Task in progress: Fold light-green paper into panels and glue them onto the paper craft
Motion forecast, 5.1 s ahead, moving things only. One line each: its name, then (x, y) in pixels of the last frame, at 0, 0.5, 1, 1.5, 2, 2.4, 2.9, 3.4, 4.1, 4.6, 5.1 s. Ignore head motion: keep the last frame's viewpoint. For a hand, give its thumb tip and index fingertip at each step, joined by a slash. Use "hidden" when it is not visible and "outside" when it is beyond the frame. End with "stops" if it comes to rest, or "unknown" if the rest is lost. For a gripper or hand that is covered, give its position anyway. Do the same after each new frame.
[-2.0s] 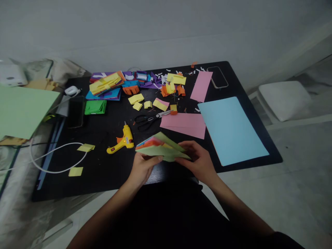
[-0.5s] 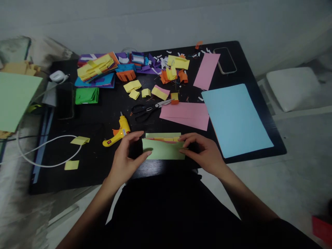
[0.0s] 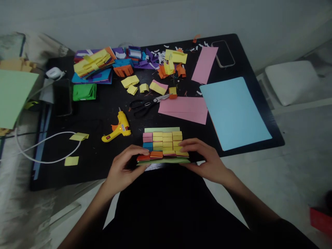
light-green paper craft with multicolored folded blocks: (163, 146) (163, 149) (163, 149) (163, 149) (164, 148) (161, 139) (159, 133) (159, 132) (159, 131) (159, 130) (159, 126)
left hand: (148, 163)/(148, 152) (147, 165)/(153, 155) (146, 167)/(153, 165) (145, 168)/(153, 167) (146, 167)/(153, 163) (145, 158)/(152, 157) (146, 159)/(150, 154) (152, 150)/(155, 136) (151, 137)/(153, 130) (154, 138)/(155, 130) (153, 134)/(155, 130)
right hand: (182, 162)/(179, 152) (179, 160)/(170, 153) (181, 164)/(174, 164) (182, 162)/(174, 157) (183, 161)/(173, 153) (181, 147)/(169, 145) (182, 145)/(171, 139) (169, 147)/(161, 141) (169, 143)/(163, 134) (169, 135)/(163, 132) (167, 144)/(161, 129)

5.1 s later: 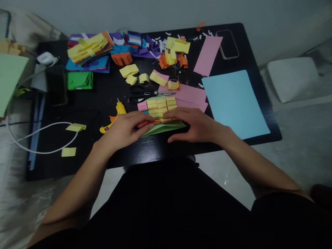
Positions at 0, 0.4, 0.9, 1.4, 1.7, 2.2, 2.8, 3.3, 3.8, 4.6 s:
light-green paper craft with multicolored folded blocks: (159, 118) (158, 119) (159, 121) (158, 120) (159, 124) (160, 124) (160, 124) (158, 124) (158, 131) (157, 132)
left hand: (153, 125)/(155, 121) (157, 143)/(160, 128) (149, 119)/(148, 111) (146, 115)/(142, 106) (147, 117)/(145, 111) (155, 117)/(154, 112) (148, 122)/(155, 119) (145, 125)/(154, 121) (142, 136)/(151, 130) (151, 134)/(158, 128)
right hand: (167, 136)/(161, 120) (171, 134)/(164, 133) (172, 115)/(172, 105) (169, 118)/(168, 104) (171, 118)/(169, 111) (165, 118)/(162, 112) (174, 116)/(167, 119) (174, 121)/(164, 119) (176, 132)/(165, 128) (173, 131)/(164, 128)

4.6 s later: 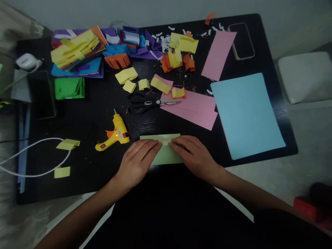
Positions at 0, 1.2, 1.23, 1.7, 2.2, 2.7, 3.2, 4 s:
left hand: (154, 152)/(163, 145) (149, 149)/(158, 146) (149, 149)/(158, 146) (144, 151)/(154, 148) (147, 154)/(158, 149) (153, 157)/(164, 144) (158, 161)/(163, 145) (158, 161)/(162, 145)
right hand: (179, 149)/(169, 144) (184, 142)/(175, 143) (184, 143)/(175, 143) (183, 146)/(173, 144) (177, 154)/(166, 148) (176, 157)/(166, 149) (176, 158)/(170, 148) (182, 149)/(177, 141)

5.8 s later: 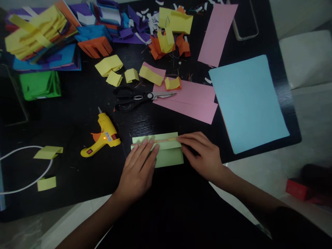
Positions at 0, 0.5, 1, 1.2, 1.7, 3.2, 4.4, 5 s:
light-green paper craft with multicolored folded blocks: (157, 151) (157, 150) (157, 151) (157, 151) (157, 151) (155, 181) (162, 143) (162, 142)
left hand: (151, 161)/(159, 146) (149, 161)/(158, 146) (151, 161)/(159, 147) (151, 161)/(159, 147) (151, 161)/(159, 147) (112, 239)/(131, 161) (149, 135)/(136, 127) (161, 157)/(157, 134)
right hand: (182, 144)/(175, 141) (184, 145)/(173, 141) (179, 151)/(172, 146) (180, 152)/(171, 147) (180, 152)/(172, 145) (172, 184)/(162, 183) (179, 146)/(167, 146) (176, 147)/(167, 136)

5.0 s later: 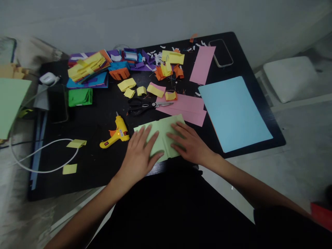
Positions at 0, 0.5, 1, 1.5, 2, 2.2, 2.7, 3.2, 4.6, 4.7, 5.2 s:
light-green paper craft with multicolored folded blocks: (161, 140) (161, 139) (161, 143) (164, 142) (162, 147) (162, 149) (162, 146) stops
left hand: (160, 151)/(158, 132) (166, 152)/(164, 132) (163, 154)/(162, 138) (166, 154)/(167, 137) (161, 155)/(161, 146) (152, 145)/(154, 137) (152, 137)/(163, 128) (157, 137)/(168, 129) (161, 139)/(173, 129) stops
right hand: (173, 145)/(166, 135) (171, 146)/(162, 138) (173, 145)/(165, 140) (179, 136)/(180, 121) (167, 129)/(160, 125) (169, 130)/(161, 126) (174, 136)/(166, 130) (177, 141)/(172, 126) (181, 125)/(178, 124) (180, 125)/(178, 124) (177, 124)/(177, 125)

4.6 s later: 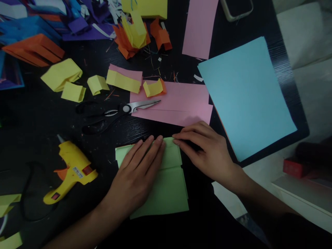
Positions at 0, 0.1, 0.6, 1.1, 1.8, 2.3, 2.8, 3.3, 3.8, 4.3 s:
right hand: (177, 139)/(173, 138) (177, 138)/(173, 138) (171, 137)/(171, 138) (180, 135)/(174, 131) (183, 139)/(172, 136) (173, 157)/(160, 145) (168, 165)/(154, 153) (165, 161)/(152, 151) (164, 162)/(149, 149) (163, 162)/(149, 147)

